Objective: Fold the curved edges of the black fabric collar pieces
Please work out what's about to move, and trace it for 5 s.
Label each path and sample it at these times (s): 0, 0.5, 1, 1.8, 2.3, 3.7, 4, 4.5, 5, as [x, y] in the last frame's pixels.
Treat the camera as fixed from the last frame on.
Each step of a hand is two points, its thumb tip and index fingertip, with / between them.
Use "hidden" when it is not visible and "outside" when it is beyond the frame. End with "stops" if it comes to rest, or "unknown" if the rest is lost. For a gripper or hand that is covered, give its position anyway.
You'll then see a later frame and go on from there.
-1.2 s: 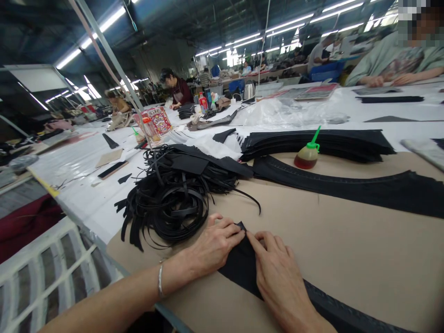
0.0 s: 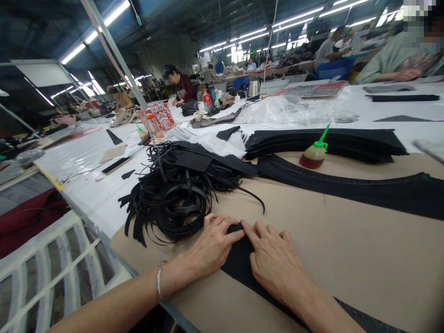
black fabric collar piece: [330, 314] [351, 329] outside outside outside outside outside outside outside
left hand: [229, 237]/[248, 232] [235, 236]/[248, 235] [260, 248]/[273, 250] [260, 253]/[276, 262] [262, 265]/[285, 267] [278, 291]/[310, 287] [301, 310]/[320, 293] [312, 313]/[321, 299] [330, 317]/[350, 320]
right hand: [259, 248]/[242, 222] [270, 259]/[265, 231] [280, 263]/[274, 257] [291, 274]/[280, 274] [303, 285]/[294, 291] [333, 314]/[315, 310] [338, 317]/[314, 307] [344, 318]/[329, 307] outside/[368, 327]

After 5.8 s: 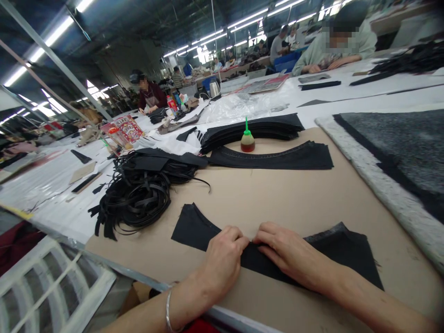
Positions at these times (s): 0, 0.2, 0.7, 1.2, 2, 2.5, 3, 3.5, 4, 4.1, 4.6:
black fabric collar piece: [267, 261] [265, 260] [259, 266] [262, 271] [267, 274] [270, 275] [268, 274] [269, 276] stops
left hand: [239, 244]/[252, 247] [242, 253]/[254, 243] [237, 250]/[250, 246] [251, 263]/[264, 254] [251, 267]/[273, 254] [258, 265]/[270, 250] [253, 271]/[263, 256] [272, 266]/[290, 257] [279, 268]/[301, 262] [285, 269]/[303, 267] [288, 284]/[307, 265]
right hand: [261, 247]/[258, 253] [265, 247]/[264, 256] [267, 255]/[263, 260] [275, 258]/[273, 265] [283, 261]/[283, 271] [284, 261]/[283, 271] [286, 263]/[286, 274] [294, 266]/[295, 267] [303, 269]/[303, 272] [306, 270]/[306, 273] [322, 273]/[322, 279]

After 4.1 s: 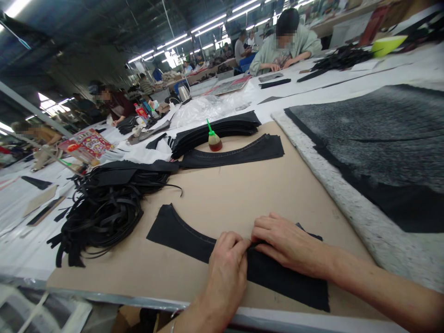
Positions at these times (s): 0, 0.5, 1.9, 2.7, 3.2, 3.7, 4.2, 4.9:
black fabric collar piece: [232, 260] [231, 261] [229, 258] [229, 259] [228, 259] [228, 259] [226, 258] [224, 257]
left hand: [243, 250]/[257, 245] [246, 262]/[259, 243] [259, 264]/[280, 244] [272, 257]/[288, 240] [279, 257]/[292, 241] [280, 257]/[292, 238] [276, 255]/[294, 238] [284, 259]/[299, 241]
right hand: [259, 247]/[259, 250] [270, 246]/[271, 251] [294, 243]/[291, 250] [304, 242]/[298, 246] [316, 243]/[301, 240] [310, 243]/[302, 246] [314, 246]/[298, 244] [332, 255]/[295, 236]

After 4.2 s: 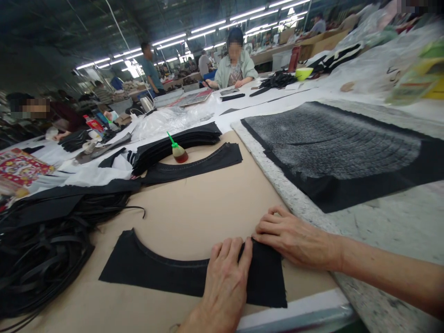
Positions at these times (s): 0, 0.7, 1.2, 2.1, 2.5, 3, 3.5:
left hand: [238, 259]/[251, 238] [245, 261]/[255, 240] [244, 258]/[261, 233] [253, 253]/[263, 232] [228, 243]/[241, 224] [234, 276]/[237, 250] [157, 279]/[172, 256]
right hand: [265, 242]/[254, 243] [280, 246]/[252, 236] [287, 248]/[266, 239] [290, 254]/[269, 242] [288, 251]/[269, 242] [259, 264]/[242, 246] unknown

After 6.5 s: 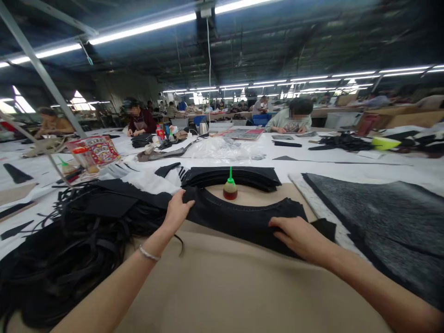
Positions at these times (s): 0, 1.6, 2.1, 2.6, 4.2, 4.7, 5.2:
black fabric collar piece: [427, 291] outside hidden hidden hidden outside outside
left hand: [192, 201]/[190, 195] outside outside outside [171, 258]/[171, 252] [194, 304]/[195, 305] [81, 278]/[92, 261]

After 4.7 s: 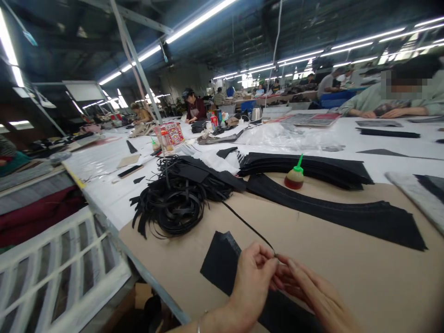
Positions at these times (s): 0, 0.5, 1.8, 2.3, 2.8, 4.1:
thin black fabric strip: [246, 224] hidden [323, 250] [397, 309] outside [311, 321]
left hand: [276, 256]/[275, 258] [192, 213]/[196, 205] [277, 238]/[277, 247] [214, 178]/[213, 181] [208, 178]/[209, 172] [288, 301]/[291, 306]

